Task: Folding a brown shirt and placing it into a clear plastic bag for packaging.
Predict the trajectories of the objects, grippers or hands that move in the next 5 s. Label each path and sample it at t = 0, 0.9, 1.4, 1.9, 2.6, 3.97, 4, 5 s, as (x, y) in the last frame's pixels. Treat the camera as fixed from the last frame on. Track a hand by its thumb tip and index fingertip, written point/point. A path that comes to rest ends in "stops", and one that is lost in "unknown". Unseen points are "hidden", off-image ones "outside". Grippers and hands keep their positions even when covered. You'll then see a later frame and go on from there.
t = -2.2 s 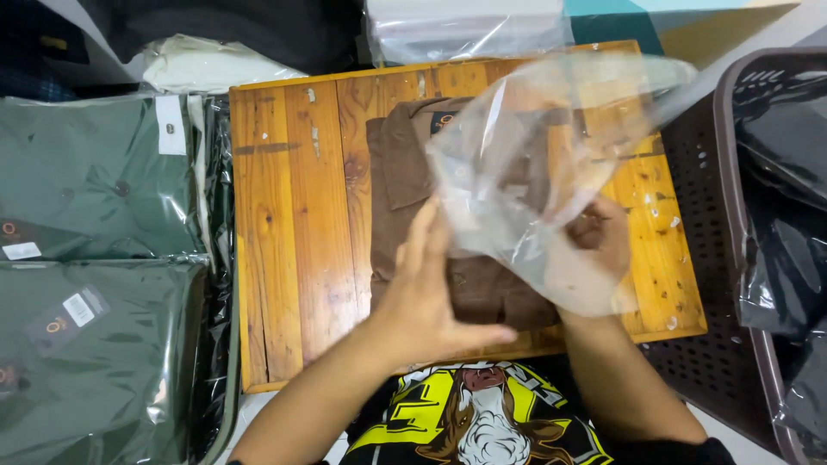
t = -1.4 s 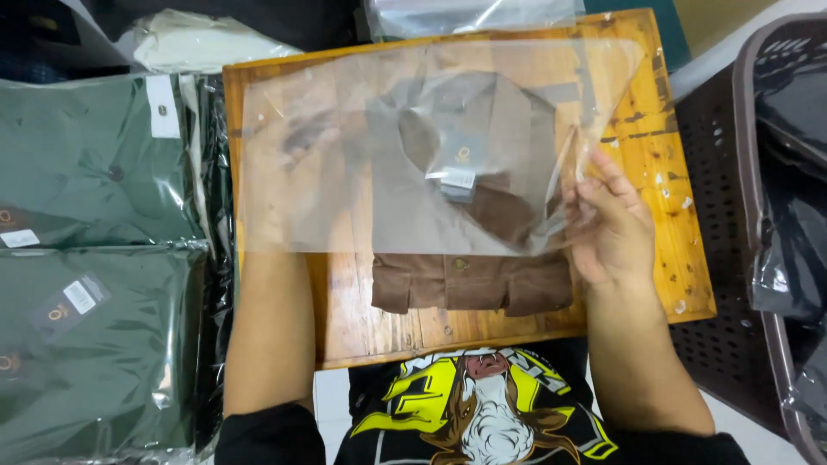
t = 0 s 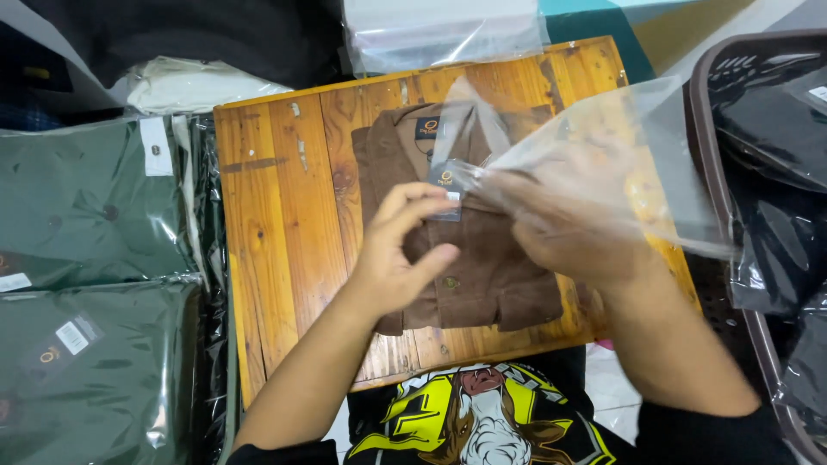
folded brown shirt: (457, 222) (457, 222) (457, 222) (457, 222) (451, 221) (451, 229) (453, 232) (487, 243)
clear plastic bag: (588, 168) (500, 152) (431, 99) (420, 54) (411, 55) (422, 89) (423, 88) (508, 101)
left hand: (457, 251)/(458, 204) (358, 192)/(378, 197) (330, 159)/(347, 154) (412, 137)/(389, 101) (334, 121)/(336, 123) (331, 129)/(343, 119) (329, 131)/(338, 121) (415, 219)/(403, 157)
right hand: (523, 204)/(479, 169) (454, 242)/(419, 216) (486, 151)/(495, 128) (483, 99)/(483, 81) (498, 168)/(553, 127) (499, 196)/(524, 140) (499, 197)/(523, 139) (480, 194)/(498, 163)

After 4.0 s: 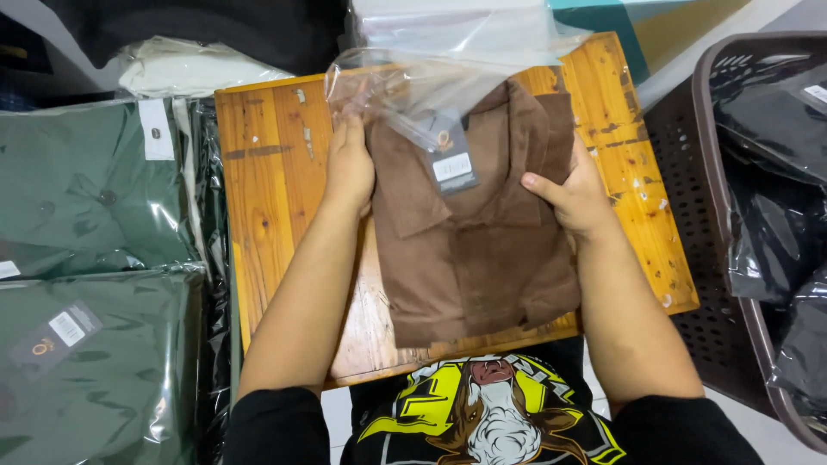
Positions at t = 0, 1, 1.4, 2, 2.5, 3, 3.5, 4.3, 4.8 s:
folded brown shirt: (472, 216) (500, 230) (501, 237) (499, 224) (501, 223) (501, 222) (502, 221) (500, 219) (489, 220)
clear plastic bag: (446, 71) (528, 88) (501, 80) (502, 92) (504, 96) (502, 100) (503, 102) (498, 100) (475, 76)
left hand: (350, 110)/(356, 102) (429, 204)/(419, 141) (429, 192)/(412, 143) (424, 195)/(409, 144) (420, 195)/(402, 140) (423, 199)/(406, 141) (427, 200)/(405, 142) (429, 198)/(410, 140) (423, 179)/(406, 127)
right hand: (516, 184)/(540, 126) (494, 180)/(514, 150) (459, 190)/(479, 168) (445, 243)/(448, 189) (486, 231)/(518, 193) (500, 239)/(513, 211) (509, 231)/(515, 211) (531, 230)/(526, 204) (529, 159)/(556, 137)

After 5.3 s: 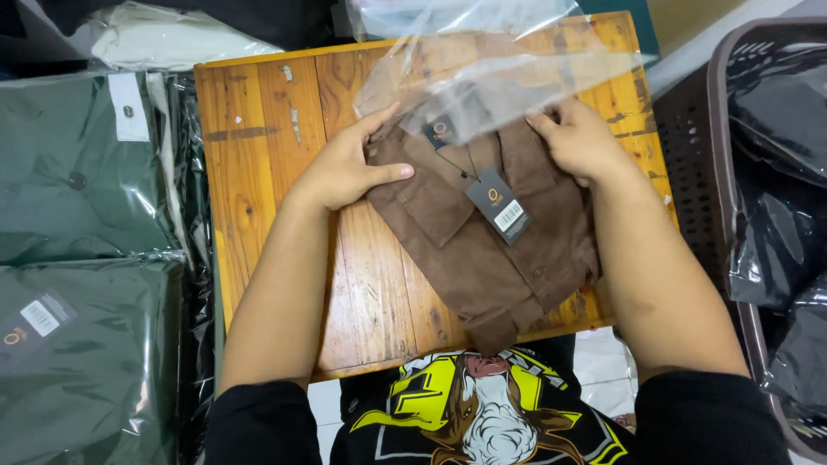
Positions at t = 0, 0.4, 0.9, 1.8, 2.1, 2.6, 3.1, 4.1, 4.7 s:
folded brown shirt: (488, 211) (493, 208) (480, 213) (498, 224) (497, 223) (504, 224) (482, 239) (530, 218) (530, 215)
clear plastic bag: (491, 67) (485, 58) (470, 43) (467, 54) (468, 50) (459, 51) (287, 15) (408, 47) (392, 38)
left hand: (411, 175)/(399, 102) (420, 165)/(408, 120) (410, 200)/(403, 150) (434, 172)/(408, 137) (443, 188)/(418, 157) (428, 164)/(387, 111) (343, 104)/(272, 24) (398, 137)/(367, 128) (342, 111)/(293, 59)
right hand: (530, 120)/(534, 124) (535, 99)/(538, 99) (489, 140)/(528, 101) (430, 218)/(467, 160) (412, 218)/(469, 122) (447, 218)/(486, 143) (427, 270)/(441, 154) (460, 205)/(483, 127) (469, 201)/(487, 122)

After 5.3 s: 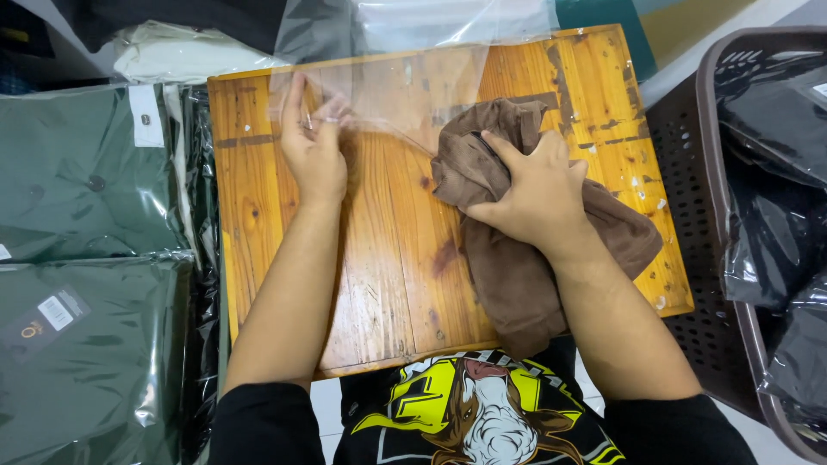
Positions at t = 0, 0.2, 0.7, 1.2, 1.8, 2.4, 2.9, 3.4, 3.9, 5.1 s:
folded brown shirt: (532, 226) (531, 224) (530, 223) (539, 238) (519, 247) (510, 223) (494, 213) (488, 211) stops
clear plastic bag: (381, 62) (383, 60) (403, 62) (422, 62) (441, 58) (443, 66) (442, 62) (436, 71) (440, 70) (446, 94)
left hand: (331, 118)/(298, 78) (346, 126)/(302, 76) (344, 117)/(348, 114) (379, 132)/(397, 93) (412, 143)/(419, 112) (457, 156)/(467, 121) (475, 166)/(474, 147) (396, 98)/(395, 90) (418, 122)/(407, 99) (412, 145)/(407, 131)
right hand: (472, 211)/(489, 135) (472, 210)/(490, 134) (473, 212)/(488, 134) (489, 247)/(493, 149) (464, 259)/(458, 169) (453, 189)/(490, 120) (459, 161)/(482, 101) (419, 163)/(498, 83) (421, 164)/(501, 89) (547, 178)/(553, 168)

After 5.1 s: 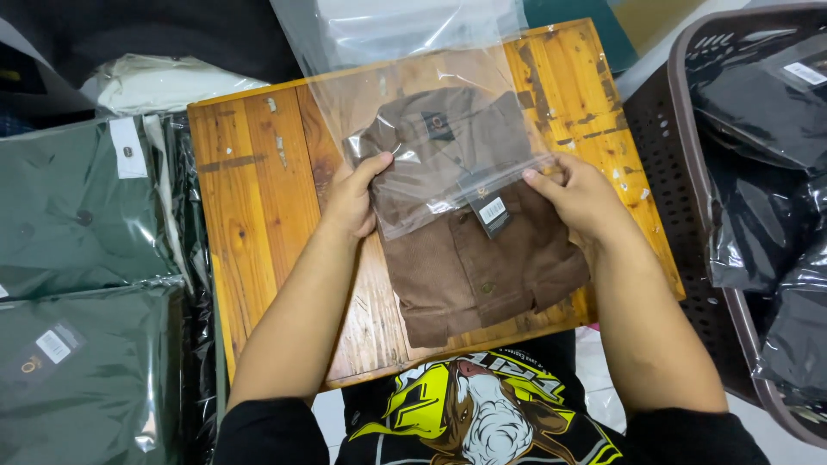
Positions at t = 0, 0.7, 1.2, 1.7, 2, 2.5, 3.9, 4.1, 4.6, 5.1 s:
folded brown shirt: (468, 216) (451, 218) (454, 236) (452, 242) (456, 244) (450, 251) (443, 255) (443, 255) (434, 255) (432, 240)
clear plastic bag: (420, 103) (440, 112) (452, 131) (452, 139) (452, 144) (442, 145) (434, 195) (433, 199) (425, 205) (426, 189)
left hand: (390, 156)/(385, 143) (402, 169)/(380, 140) (395, 185)/(390, 151) (389, 203)/(392, 179) (388, 208)/(390, 176) (362, 217)/(371, 190) (367, 281)/(381, 270) (373, 297)/(386, 287) (358, 310)/(369, 297) (349, 284)/(370, 276)
right hand: (527, 177)/(534, 167) (544, 187)/(542, 199) (540, 218)/(546, 213) (564, 233)/(558, 184) (524, 170)/(527, 147) (518, 200)/(523, 145) (514, 267)/(509, 217) (512, 269)/(508, 220) (502, 279)/(498, 228) (501, 257)/(500, 223)

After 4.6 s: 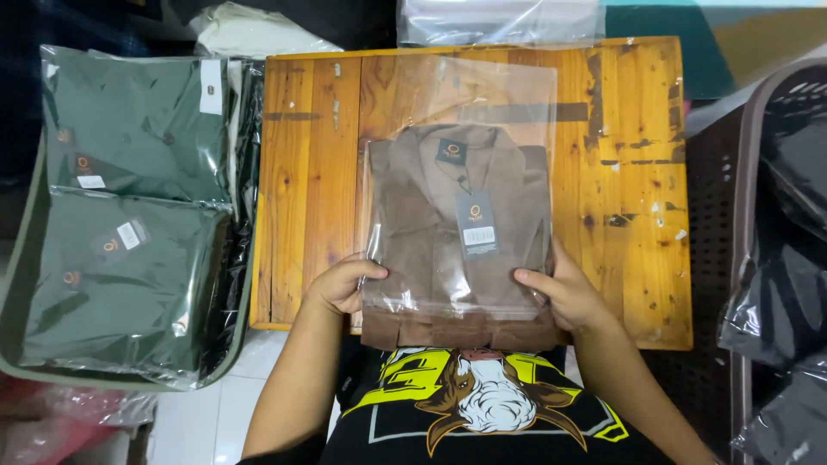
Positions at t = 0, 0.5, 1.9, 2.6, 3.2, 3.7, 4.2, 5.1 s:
folded brown shirt: (459, 239) (461, 224) (454, 157) (454, 149) (453, 143) (456, 139) (461, 149) (470, 172)
clear plastic bag: (461, 187) (467, 172) (454, 145) (455, 139) (455, 134) (456, 137) (461, 149) (470, 172)
left hand: (376, 274)/(390, 264) (372, 247)/(394, 245) (401, 261)/(381, 206) (412, 253)/(405, 278) (483, 260)/(446, 216) (492, 242)/(435, 215) (459, 266)/(447, 241) (468, 289)/(457, 286)
right hand: (518, 278)/(529, 226) (525, 256)/(534, 222) (491, 278)/(551, 200) (546, 250)/(558, 218) (541, 239)/(536, 231) (536, 250)/(531, 244) (511, 270)/(530, 261) (512, 290)/(565, 243)

